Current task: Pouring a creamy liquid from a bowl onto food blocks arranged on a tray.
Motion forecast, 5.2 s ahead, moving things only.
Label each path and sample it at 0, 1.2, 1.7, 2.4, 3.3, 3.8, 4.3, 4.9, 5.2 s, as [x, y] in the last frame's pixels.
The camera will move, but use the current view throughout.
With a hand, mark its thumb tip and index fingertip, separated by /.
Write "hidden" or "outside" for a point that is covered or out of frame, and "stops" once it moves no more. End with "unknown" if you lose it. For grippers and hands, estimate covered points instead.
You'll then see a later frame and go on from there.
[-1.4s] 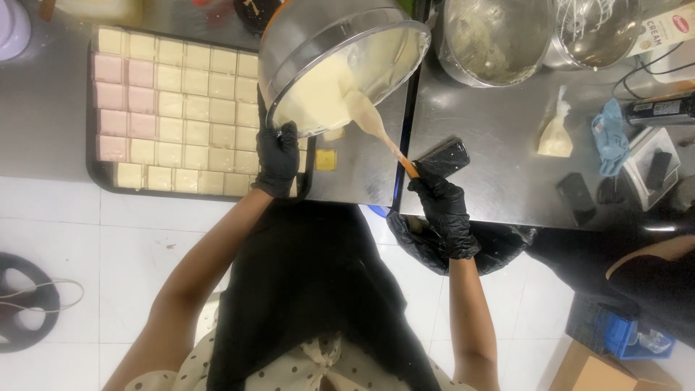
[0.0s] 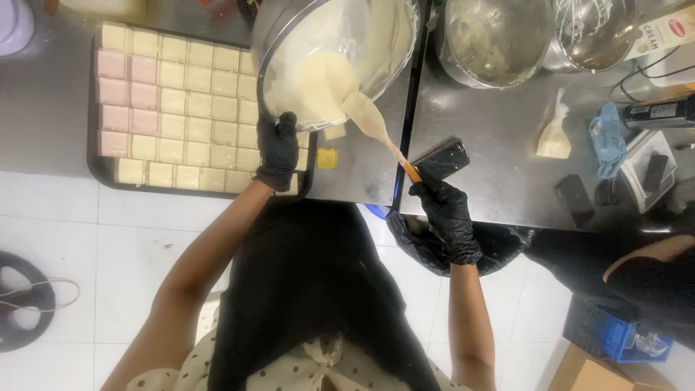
steel mixing bowl with orange base: [335, 52] [332, 104] [334, 105] [333, 104] [328, 98] [316, 84] [308, 80] [319, 54] [338, 27]
white spatula with orange handle: [384, 135] [372, 160] [376, 158] [374, 160] [374, 169] [373, 155] [376, 154] [407, 126] [413, 72]
left hand: [291, 112]/[280, 96] [286, 155]/[259, 125] [285, 158]/[258, 128] [284, 159]/[256, 129] [284, 155]/[283, 153] [270, 144]/[271, 145] [268, 140]/[268, 138] [273, 113]/[272, 109] [291, 76]/[289, 70]
right hand: [418, 194]/[413, 179] [410, 199]/[405, 185] [407, 194]/[404, 183] [408, 196]/[405, 190] [413, 204]/[407, 193] [417, 203]/[409, 187] [415, 198]/[409, 191] [442, 186]/[442, 170] [441, 135]/[442, 110]

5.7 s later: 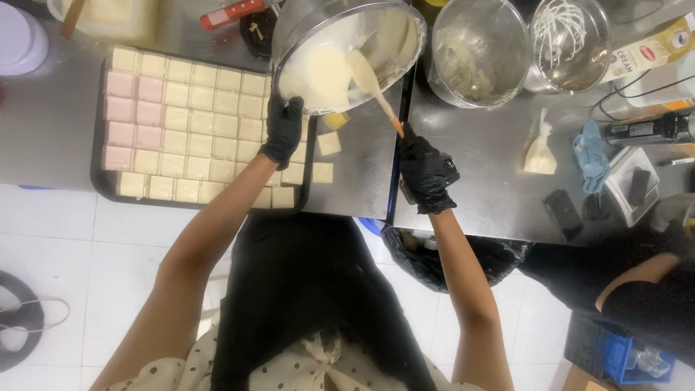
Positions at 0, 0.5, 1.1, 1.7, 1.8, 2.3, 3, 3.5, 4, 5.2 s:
steel mixing bowl with orange base: [345, 43] [357, 45] [359, 48] [366, 54] [369, 56] [368, 57] [366, 53] [351, 49] [341, 42] [240, 39]
white spatula with orange handle: [380, 98] [400, 78] [383, 110] [401, 91] [393, 97] [397, 100] [392, 117] [392, 125] [381, 131] [371, 92]
left hand: [299, 98]/[296, 88] [305, 100]/[302, 99] [304, 99]/[303, 90] [305, 105]/[293, 72] [307, 107]/[301, 83] [308, 107]/[299, 83] [304, 104]/[292, 71] [300, 97]/[292, 79] [298, 91]/[289, 73] [239, 118]/[240, 105]
right hand: [406, 147]/[406, 128] [426, 124]/[423, 105] [417, 153]/[408, 130] [425, 127]/[420, 104] [419, 133]/[414, 113] [425, 137]/[425, 120] [425, 148]/[421, 135] [427, 157]/[424, 142] [417, 161]/[414, 144] [411, 150]/[407, 122]

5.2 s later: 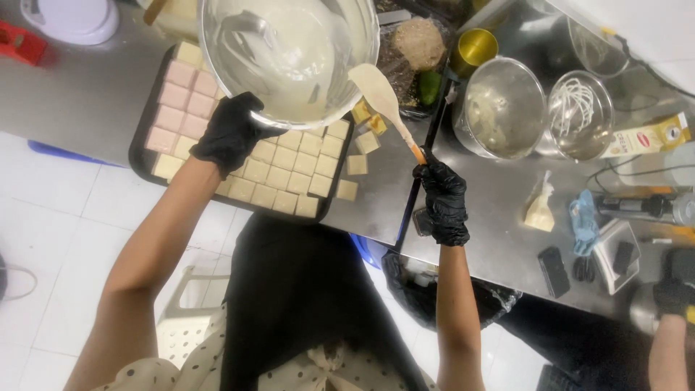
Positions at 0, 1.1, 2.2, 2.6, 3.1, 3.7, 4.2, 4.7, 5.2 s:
steel mixing bowl with orange base: [289, 48] [216, 56] [274, 49] [308, 76] [310, 51] [332, 72] [352, 94] [358, 98] [356, 82]
white spatula with orange handle: [395, 119] [324, 160] [344, 155] [276, 58] outside [348, 54] [329, 89] [360, 41] [379, 64]
left hand: [271, 119]/[273, 107] [212, 119]/[213, 124] [243, 118]/[238, 103] [256, 120]/[262, 107] [260, 108]/[268, 95] [264, 115]/[270, 104] [277, 119]/[284, 111] [285, 119]/[289, 97] [290, 117]/[290, 87]
right hand: [422, 180]/[424, 153] [362, 194]/[355, 174] [398, 182]/[388, 170] [349, 53]/[313, 29] [445, 61]/[425, 27] [425, 69]/[397, 37] [415, 75]/[371, 58] [441, 67]/[405, 36] [455, 91]/[431, 52]

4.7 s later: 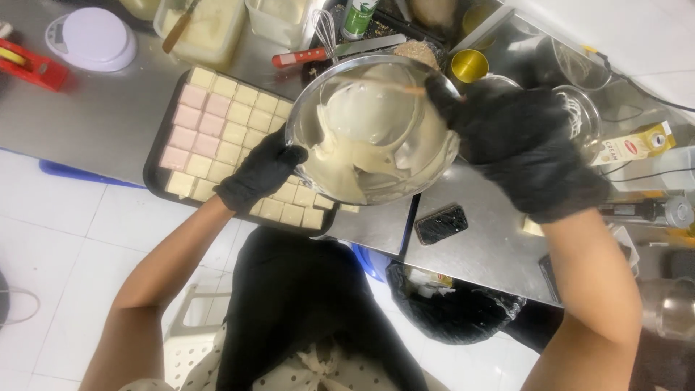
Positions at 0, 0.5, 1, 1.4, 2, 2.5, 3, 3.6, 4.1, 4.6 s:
steel mixing bowl with orange base: [372, 128] [372, 115] [381, 101] [368, 107] [359, 96] [363, 93] [378, 101] [384, 96] [391, 85] [404, 121]
white spatula with orange handle: [386, 86] [398, 103] [383, 106] [419, 83] [425, 83] [434, 85] [455, 72] [464, 74] [442, 100] [430, 113]
left hand: [304, 147]/[307, 126] [309, 146]/[309, 118] [312, 146]/[314, 123] [310, 149]/[310, 128] [306, 149]/[304, 134] [309, 149]/[303, 132] [319, 146]/[316, 130] [326, 142]/[328, 131] [330, 146]/[331, 137] [326, 161]/[328, 144]
right hand: [459, 110]/[428, 83] [469, 129]/[447, 94] [461, 121]/[436, 82] [467, 134]/[457, 94] [480, 142]/[463, 102] [490, 168]/[477, 125] [507, 140]/[494, 98] [513, 142]/[505, 103] [471, 191]/[471, 138] [484, 142]/[511, 86]

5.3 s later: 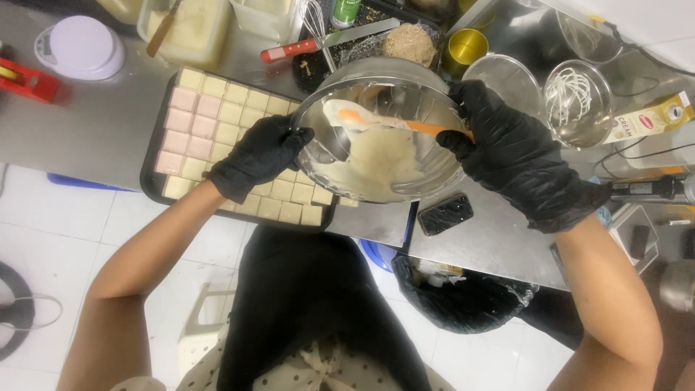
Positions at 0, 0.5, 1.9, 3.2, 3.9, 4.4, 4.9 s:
steel mixing bowl with orange base: [382, 130] [348, 92] [364, 66] [375, 71] stops
white spatula with orange handle: [393, 123] [348, 157] [328, 157] [406, 126] [405, 129] [406, 122] [410, 115]
left hand: [311, 133]/[310, 133] [285, 120]/[275, 54] [291, 104]/[284, 26] [308, 113]/[313, 63] [315, 114]/[313, 72] stops
right hand: [447, 140]/[461, 90] [389, 207]/[387, 188] [358, 208]/[356, 174] [433, 164]/[430, 148] [435, 166]/[431, 152] [437, 159]/[432, 140] [444, 153]/[437, 135]

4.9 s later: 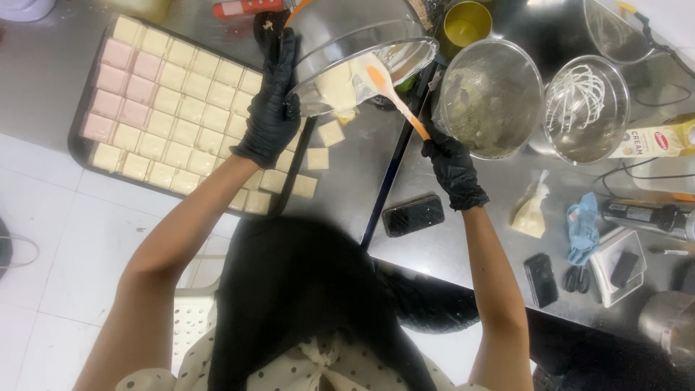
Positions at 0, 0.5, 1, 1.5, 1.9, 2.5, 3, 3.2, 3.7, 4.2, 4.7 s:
steel mixing bowl with orange base: [359, 49] [360, 51] [369, 48] [366, 47] [357, 47] [347, 35] [325, 41] [332, 44] stops
white spatula with orange handle: [397, 102] [392, 124] [396, 111] [400, 120] [398, 119] [397, 80] [372, 64] [370, 70] [361, 78] [372, 83] [346, 97]
left hand: [292, 87]/[288, 42] [301, 86]/[290, 42] [297, 94]/[300, 39] [296, 90]/[297, 40] [280, 84]/[282, 31] [269, 68]/[255, 21] [270, 79]/[259, 37] [274, 91]/[273, 50] [269, 96]/[278, 50] stops
right hand: [429, 145]/[423, 126] [428, 157]/[420, 143] [429, 151]/[422, 133] [437, 160]/[429, 139] [433, 158]/[426, 140] [427, 130]/[425, 111] [413, 110]/[407, 93] [413, 108]/[399, 77] [399, 117]/[382, 76] [405, 106]/[399, 92] [385, 136]/[366, 103]

